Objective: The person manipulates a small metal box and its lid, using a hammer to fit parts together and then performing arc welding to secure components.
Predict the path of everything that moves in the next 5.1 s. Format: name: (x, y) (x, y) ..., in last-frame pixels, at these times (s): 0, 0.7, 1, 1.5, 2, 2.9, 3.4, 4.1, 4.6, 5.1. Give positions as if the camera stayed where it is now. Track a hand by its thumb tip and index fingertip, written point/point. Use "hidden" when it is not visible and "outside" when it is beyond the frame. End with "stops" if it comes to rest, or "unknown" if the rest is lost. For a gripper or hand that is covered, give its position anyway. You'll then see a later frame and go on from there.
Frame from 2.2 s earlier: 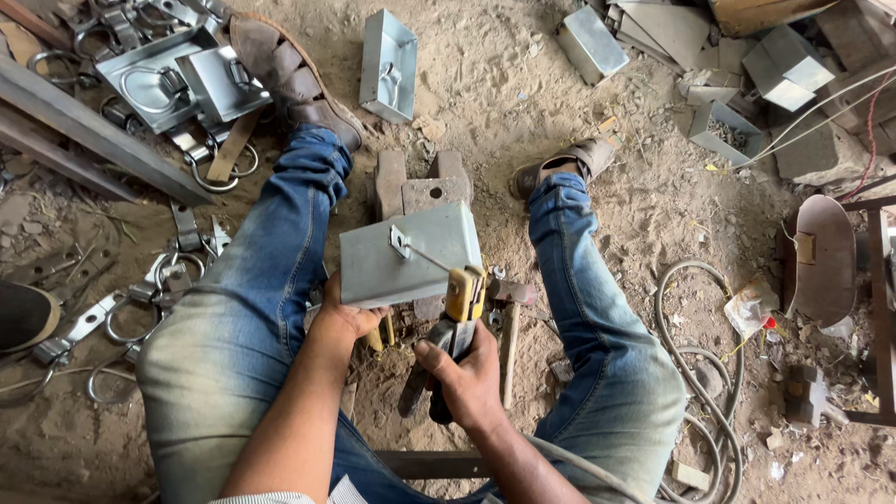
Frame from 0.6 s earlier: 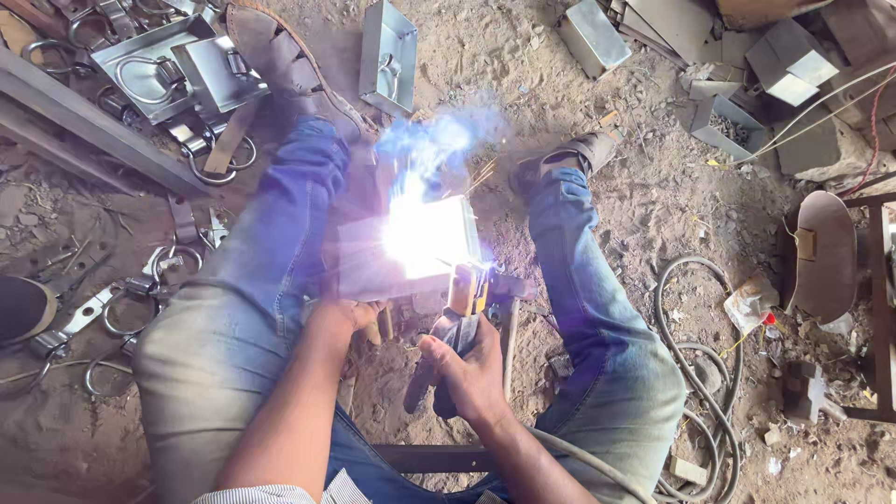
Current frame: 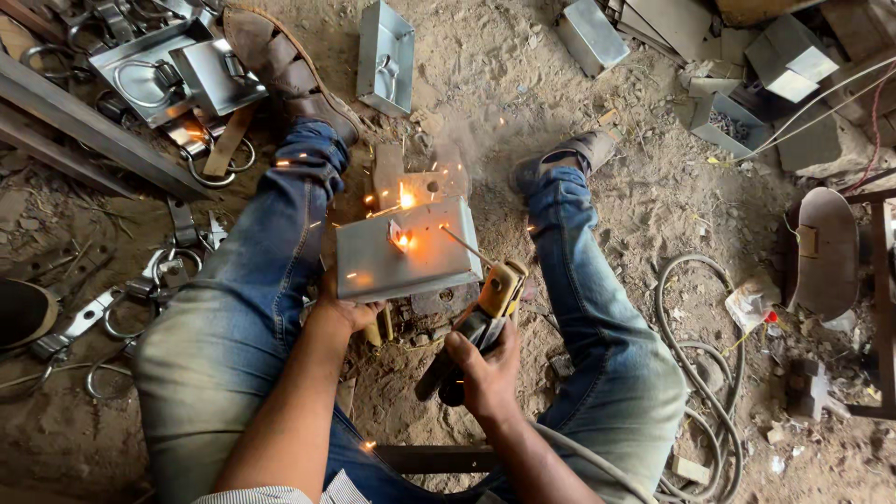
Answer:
galvanized metal box with latch tab: (407, 251) (406, 255) (422, 237) (429, 238) (419, 241) (426, 248) (426, 242) (434, 234) stops
yellow and black welding electrode holder: (480, 325) (488, 347) (831, 389) (586, 319) (569, 302) (571, 305) (478, 309) (523, 288) (490, 311) (483, 307)
left hand: (355, 253)/(367, 253) (356, 254)/(366, 255) (353, 229)/(366, 234) (346, 223)/(380, 232) (356, 232)/(383, 236) (358, 238)/(387, 240) (365, 243)/(395, 245) (379, 227)/(402, 233) (364, 235)/(392, 232) (356, 236)/(387, 235)
right hand: (453, 340)/(467, 326) (459, 365)/(473, 339) (723, 372)/(739, 331) (575, 315)/(584, 305) (545, 302)/(557, 300) (543, 303)/(558, 304) (445, 322)/(466, 288) (490, 296)/(513, 292) (453, 321)/(472, 304) (447, 320)/(468, 305)

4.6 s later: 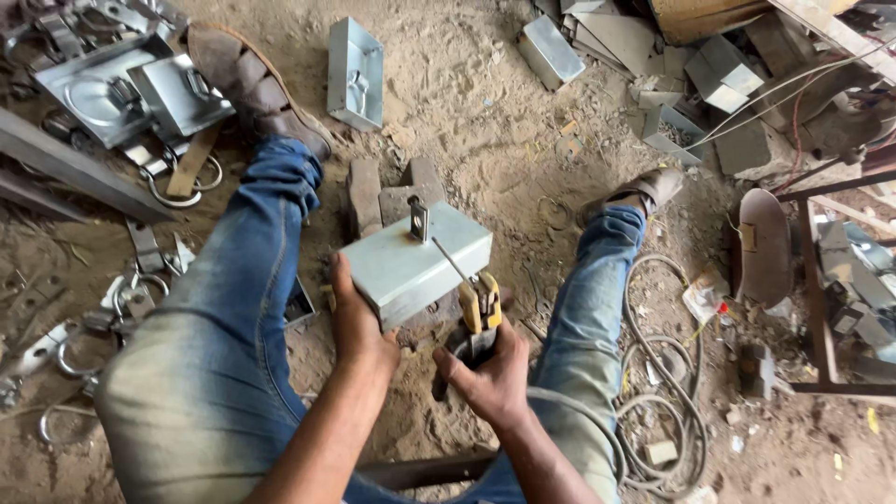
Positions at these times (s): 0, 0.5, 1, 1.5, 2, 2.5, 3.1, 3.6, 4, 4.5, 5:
galvanized metal box with latch tab: (416, 263) (413, 257) (412, 255) (411, 251) (411, 253) (413, 256) (417, 251) (427, 250) stops
yellow and black welding electrode holder: (477, 330) (469, 327) (468, 321) (472, 318) (473, 319) (460, 324) (489, 339) (500, 334) (501, 336) (508, 348) (524, 353)
right hand: (440, 345)/(457, 324) (433, 343)/(453, 325) (430, 339)/(454, 326) (434, 338)/(454, 323) (430, 336)/(454, 317) (429, 339)/(452, 312) (448, 348)/(471, 313) (460, 348)/(483, 329) (458, 350)/(482, 336) (467, 360)/(491, 341) (477, 362)/(504, 339)

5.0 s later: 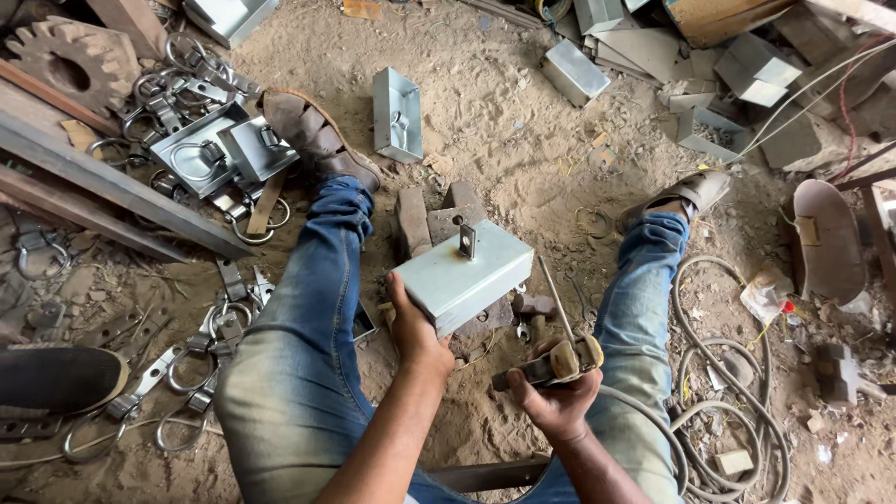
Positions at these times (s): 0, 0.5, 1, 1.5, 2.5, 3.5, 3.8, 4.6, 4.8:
yellow and black welding electrode holder: (557, 364) (550, 358) (544, 359) (512, 343) (512, 343) (504, 341) (504, 338) (517, 334) (521, 342)
right hand: (514, 374)/(537, 352) (508, 372)/(525, 369) (502, 371)/(522, 367) (478, 359)/(496, 340) (481, 360)/(497, 341) (470, 354)/(490, 333) (471, 355)/(490, 337) (491, 353)/(501, 341) (486, 358)/(503, 342)

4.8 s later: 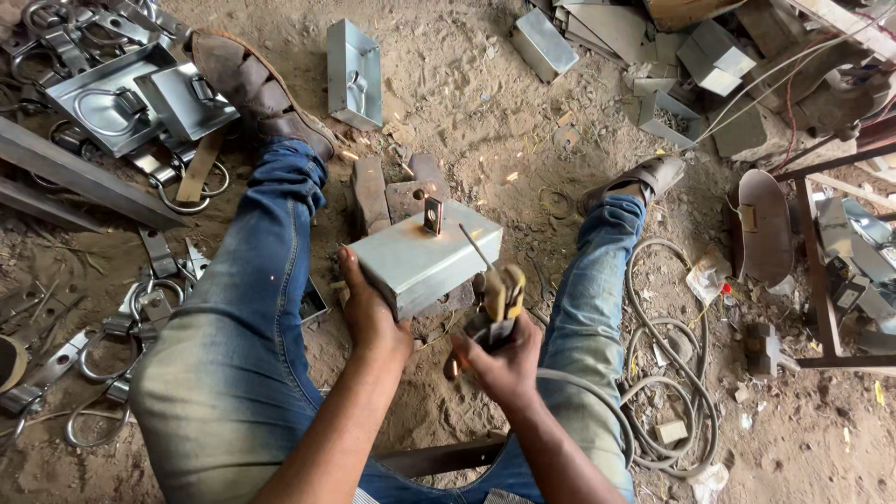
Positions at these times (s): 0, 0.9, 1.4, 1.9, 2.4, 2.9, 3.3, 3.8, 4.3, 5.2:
yellow and black welding electrode holder: (496, 319) (478, 317) (475, 313) (488, 317) (481, 319) (478, 320) (479, 319) (491, 322) (521, 318) (482, 309)
right hand: (459, 335)/(477, 319) (445, 335)/(466, 289) (447, 332)/(467, 318) (451, 334)/(467, 304) (447, 336)/(464, 300) (445, 338)/(461, 302) (446, 336)/(460, 310) (459, 337)/(477, 318) (481, 334)/(498, 318) (450, 326)/(466, 304)

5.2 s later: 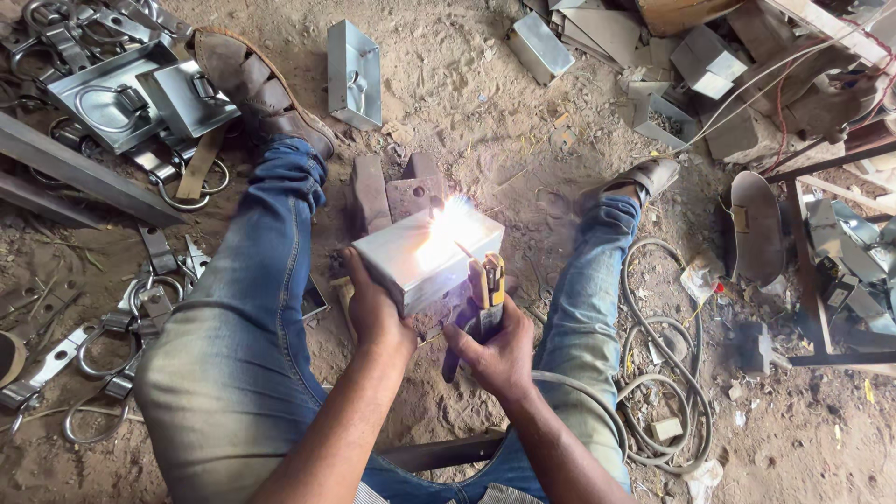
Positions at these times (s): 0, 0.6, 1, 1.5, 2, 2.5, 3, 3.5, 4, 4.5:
galvanized metal box with latch tab: (427, 259) (426, 257) (429, 258) (440, 220) (419, 232) (424, 240) stops
yellow and black welding electrode holder: (483, 309) (531, 314) (541, 327) (532, 327) (491, 310) (499, 313) (486, 312) (485, 313) (486, 314) (494, 313)
left hand: (345, 252)/(388, 250) (344, 257)/(375, 250) (346, 253)/(385, 250) (413, 250)/(396, 262) (389, 268)/(389, 275) (397, 274)/(396, 275) (403, 274)/(395, 281) stops
right hand: (450, 326)/(466, 305) (494, 326)/(514, 313) (506, 342)/(526, 331) (498, 344)/(516, 323) (458, 324)/(477, 305) (464, 329)/(480, 304) (457, 330)/(474, 314) (455, 331)/(474, 315) (458, 331)/(475, 313) (464, 331)/(478, 307)

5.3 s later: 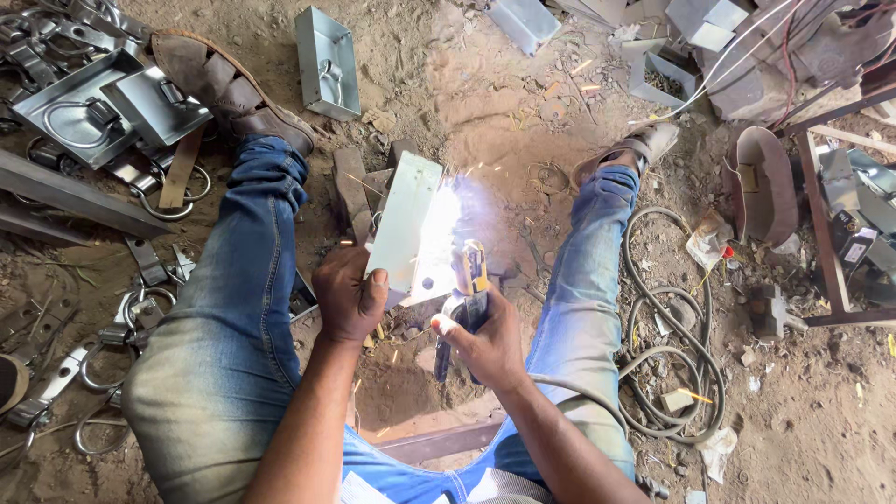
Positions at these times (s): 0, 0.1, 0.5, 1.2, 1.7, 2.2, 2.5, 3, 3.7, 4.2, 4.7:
galvanized metal box with latch tab: (403, 227) (404, 228) (400, 224) (397, 219) (408, 249) (397, 224) (418, 218) (395, 226) stops
yellow and black welding electrode holder: (468, 300) (468, 302) (515, 289) (513, 300) (534, 304) (539, 303) (568, 291) (469, 278) (463, 279) stops
left hand: (383, 270)/(376, 273) (383, 270)/(381, 267) (381, 267)/(381, 265) (373, 259)/(374, 266) (317, 220)/(361, 222) (317, 197)/(339, 204) (350, 195)/(337, 189) (466, 350)/(467, 308) (471, 342)/(454, 301) (471, 338)/(458, 318) (469, 333)/(450, 305)
right hand: (436, 319)/(453, 299) (435, 319)/(454, 302) (477, 301)/(498, 285) (476, 308)/(496, 292) (496, 310)/(517, 301) (504, 309)/(525, 301) (590, 275)/(550, 270) (441, 301)/(468, 270) (435, 300)/(463, 276) (428, 303)/(458, 278) (426, 302)/(452, 266)

